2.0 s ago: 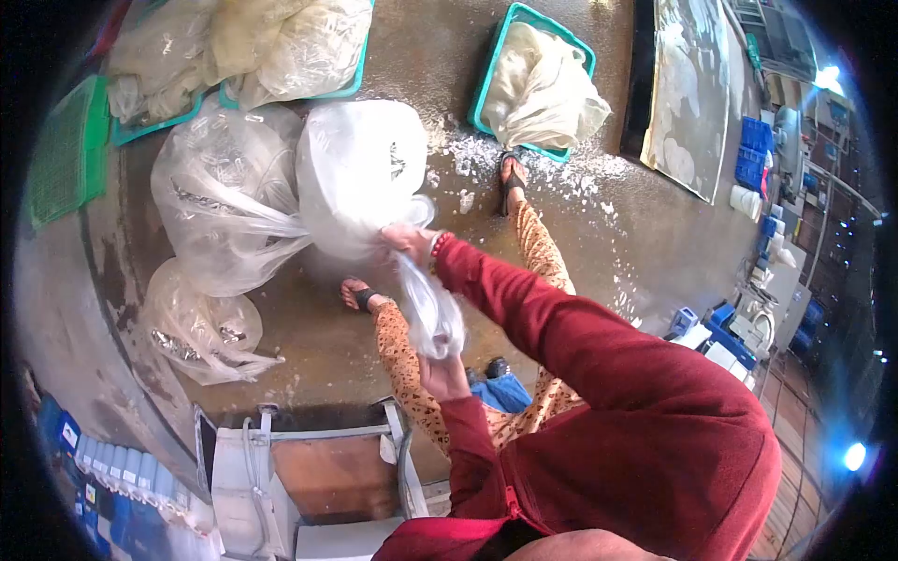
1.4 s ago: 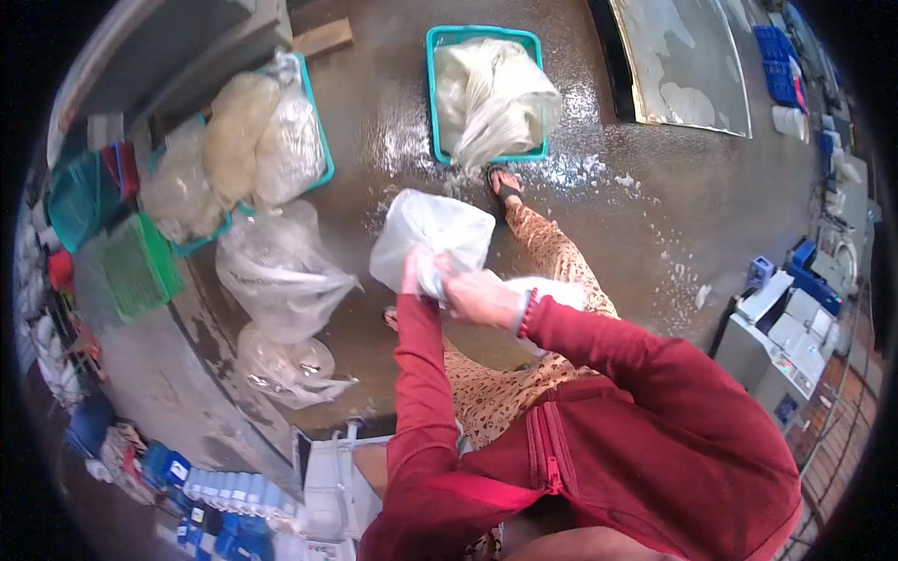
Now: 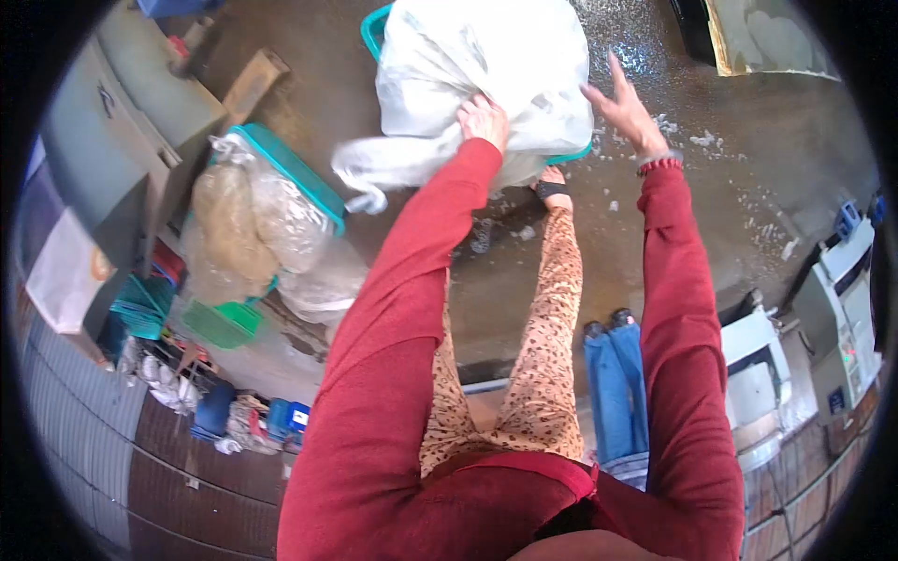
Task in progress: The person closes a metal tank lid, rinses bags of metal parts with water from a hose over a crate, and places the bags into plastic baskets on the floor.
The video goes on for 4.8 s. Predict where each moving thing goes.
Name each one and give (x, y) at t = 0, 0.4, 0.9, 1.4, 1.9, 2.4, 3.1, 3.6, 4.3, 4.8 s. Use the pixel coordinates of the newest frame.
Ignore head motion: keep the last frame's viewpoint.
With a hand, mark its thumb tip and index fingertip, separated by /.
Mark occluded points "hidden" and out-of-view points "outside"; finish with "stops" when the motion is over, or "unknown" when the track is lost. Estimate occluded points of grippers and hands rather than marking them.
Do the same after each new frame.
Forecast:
large white plastic bag of metal parts: (484, 67) (464, 83) (477, 87) (481, 84) (500, 119) (482, 74) (466, 86) (453, 50) (479, 74) (470, 61)
left hand: (493, 110)/(484, 108) (472, 130)/(456, 119) (481, 162)/(491, 154) (504, 191)/(502, 176) (547, 37)/(582, 32) outside (510, 111)/(522, 104) (499, 97)/(498, 99) (455, 106)/(441, 115) (384, 209)/(374, 193)
right hand: (582, 93)/(607, 57) (463, 97)/(465, 50) (543, 148)/(543, 158) (524, 113)/(517, 109) (516, 89)/(511, 83) (517, 52)/(510, 45) (494, 93)/(481, 72) (462, 91)/(490, 62) (487, 84)/(499, 81) (479, 133)/(481, 78)

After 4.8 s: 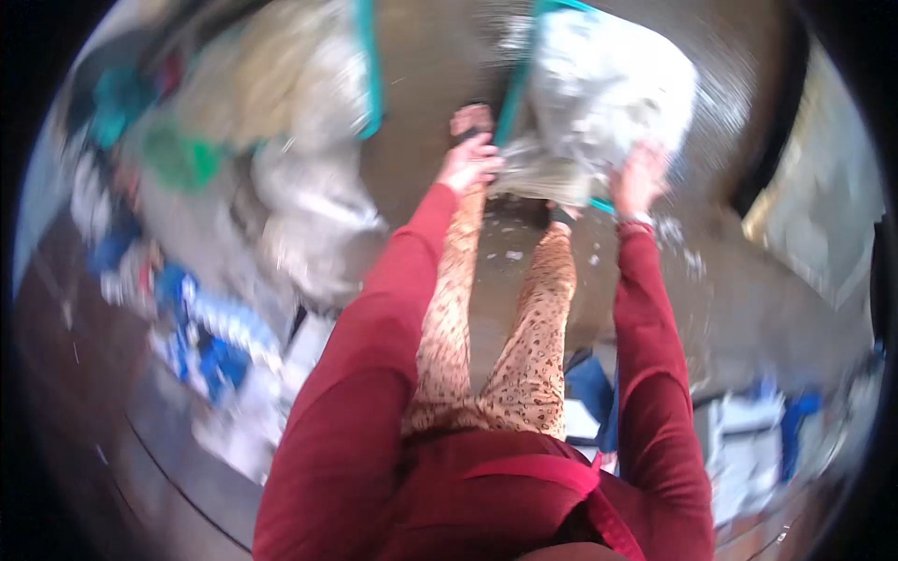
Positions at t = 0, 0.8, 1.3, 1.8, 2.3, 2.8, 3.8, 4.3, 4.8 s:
teal plastic basket: (119, 102) (119, 102) (119, 102) (119, 102) (119, 102) (119, 102) (115, 104) (62, 166) (137, 272)
left hand: (499, 164)/(485, 140) (432, 445)/(433, 441) (344, 465)/(348, 461) (248, 414)/(251, 406) (192, 382)/(194, 379) (134, 370)/(134, 366) (109, 129)/(106, 127) (47, 222)/(44, 219) (112, 366)/(105, 354)
right hand: (612, 169)/(650, 142) (701, 274)/(705, 262) (599, 293)/(610, 282) (536, 379)/(547, 372) (201, 325)/(210, 308) (191, 285)/(193, 262) (189, 431)/(196, 432) (211, 428)/(218, 426) (320, 390)/(334, 380)

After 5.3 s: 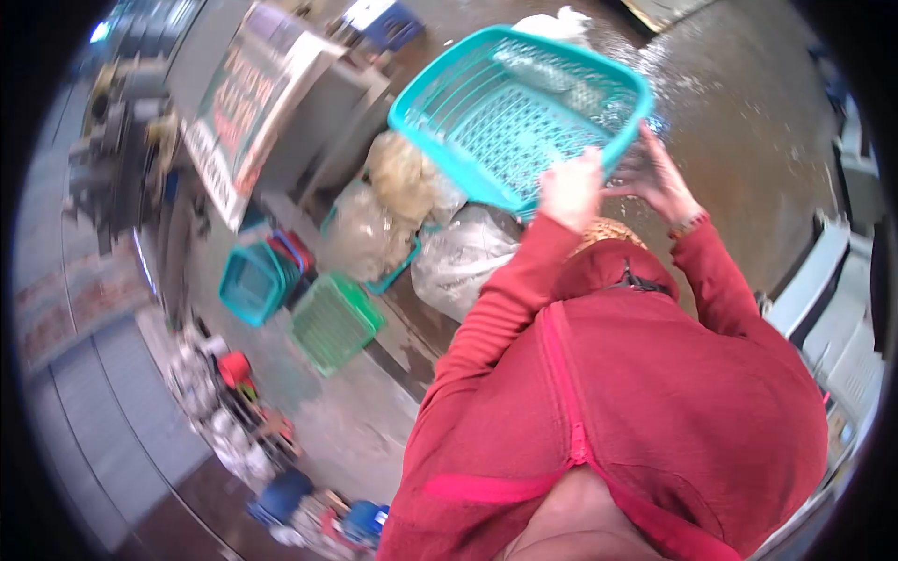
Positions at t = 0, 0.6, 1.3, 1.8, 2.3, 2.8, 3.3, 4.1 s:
teal plastic basket: (519, 123) (550, 159) (494, 139) (423, 150) (419, 205) (451, 155) (488, 116) (488, 97)
left hand: (587, 175)/(589, 163) (601, 392)/(585, 387) (538, 174)/(534, 187) (463, 190)/(457, 193) (446, 238)/(445, 239) (456, 181)/(447, 188) (496, 132)/(490, 136) (521, 233)/(529, 233)
right hand: (641, 130)/(614, 137) (630, 199)/(625, 204) (558, 181)/(550, 180) (537, 113)/(524, 121) (711, 136)/(706, 134) (670, 106)/(670, 110) (594, 140)/(584, 119) (582, 157)/(563, 132)

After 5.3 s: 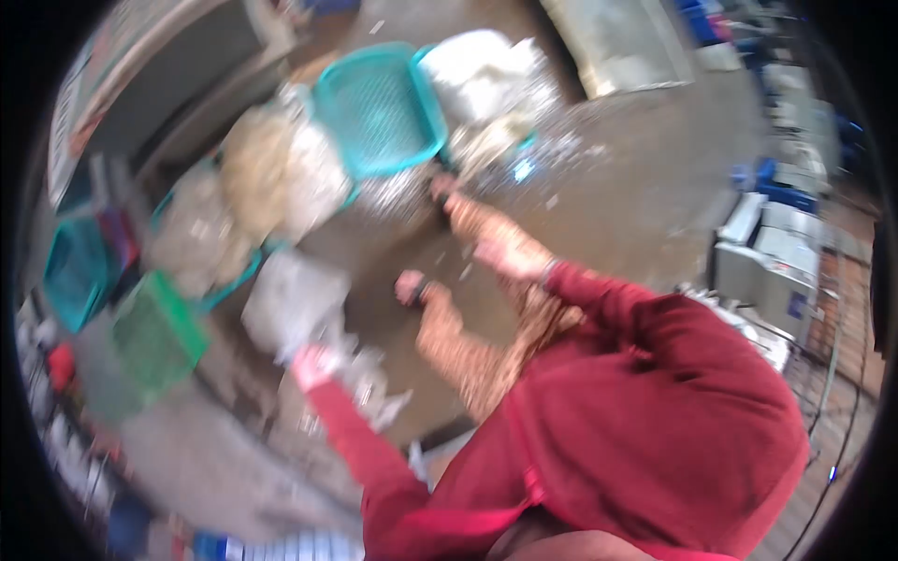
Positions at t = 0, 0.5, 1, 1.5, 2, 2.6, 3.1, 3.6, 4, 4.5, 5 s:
translucent plastic bag of metal parts: (297, 302) (505, 119) outside (404, 51) (406, 62) stops
smaller clear plastic bag of metal parts: (354, 393) (354, 393) (354, 393) (354, 393) (354, 393) (354, 393) (331, 345) (307, 361) (324, 352) (542, 138) outside
left hand: (305, 347)/(310, 354) (405, 255)/(409, 278) (564, 73)/(559, 93) (511, 72)/(497, 72) (381, 292)/(362, 289) (376, 358)/(369, 380) (367, 325)/(371, 326) (376, 393)/(374, 395) (329, 403)/(320, 402) (440, 294)/(430, 294) outside
right hand: (484, 261)/(476, 249) (387, 182)/(349, 215) (502, 27)/(501, 40) (460, 55)/(461, 58) (390, 47)/(366, 55) (367, 317)/(349, 321) (425, 167)/(426, 155) (535, 206)/(532, 197) (590, 276)/(582, 271) (592, 202)/(581, 197) (621, 236)/(614, 231)

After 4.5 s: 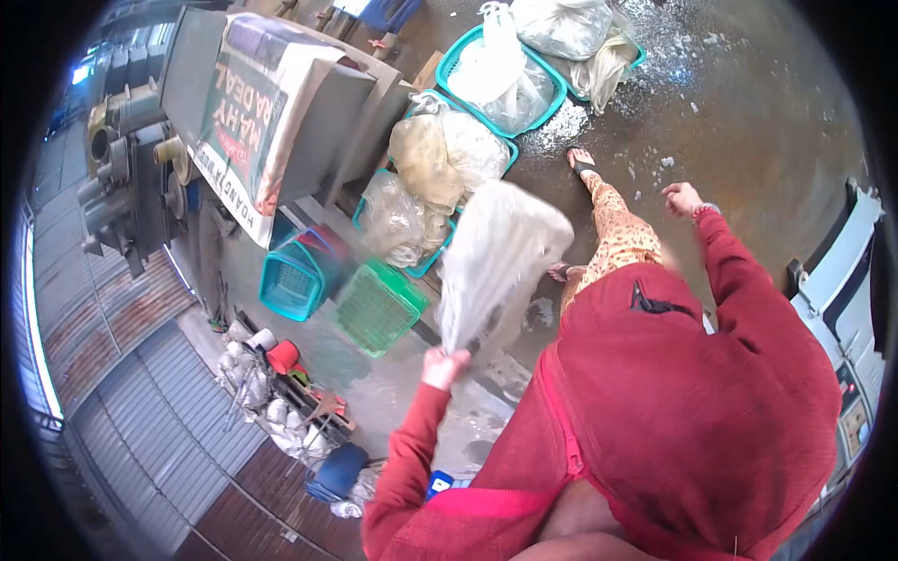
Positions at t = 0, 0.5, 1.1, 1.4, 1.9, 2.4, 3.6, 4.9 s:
smaller clear plastic bag of metal parts: (498, 259) (501, 59) (476, 20) (450, 18) (458, 45) (492, 48) (566, 45) hidden
left hand: (468, 354)/(468, 353) (448, 129)/(446, 130) (466, 88)/(464, 90) (465, 104)/(472, 99) (478, 114)/(455, 103) (506, 63)/(500, 57) (615, 66)/(601, 75) unknown
right hand: (674, 197)/(665, 194) (719, 219)/(713, 214) (548, 95)/(547, 126) (499, 66)/(473, 79) (511, 56)/(513, 56) (482, 45)/(472, 41) (768, 311)/(766, 310) unknown

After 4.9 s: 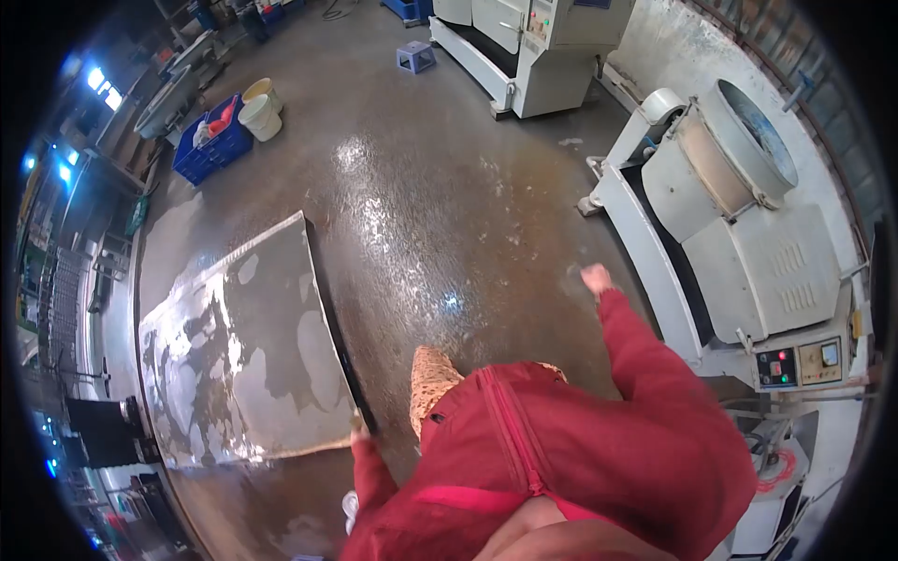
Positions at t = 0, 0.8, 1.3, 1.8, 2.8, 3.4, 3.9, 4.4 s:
left hand: (368, 425)/(362, 422) (293, 109)/(288, 110) (251, 197)/(250, 197) (270, 50)/(269, 48) (299, 26)/(299, 26) (297, 29)/(295, 30) (286, 22)/(281, 23) (312, 12)/(312, 14)
right hand: (583, 275)/(586, 278) (443, 177)/(450, 182) (309, 68)/(309, 64) (375, 80)/(376, 84) (356, 22)/(358, 23) outside outside/(337, 0) (352, 4)/(353, 4)

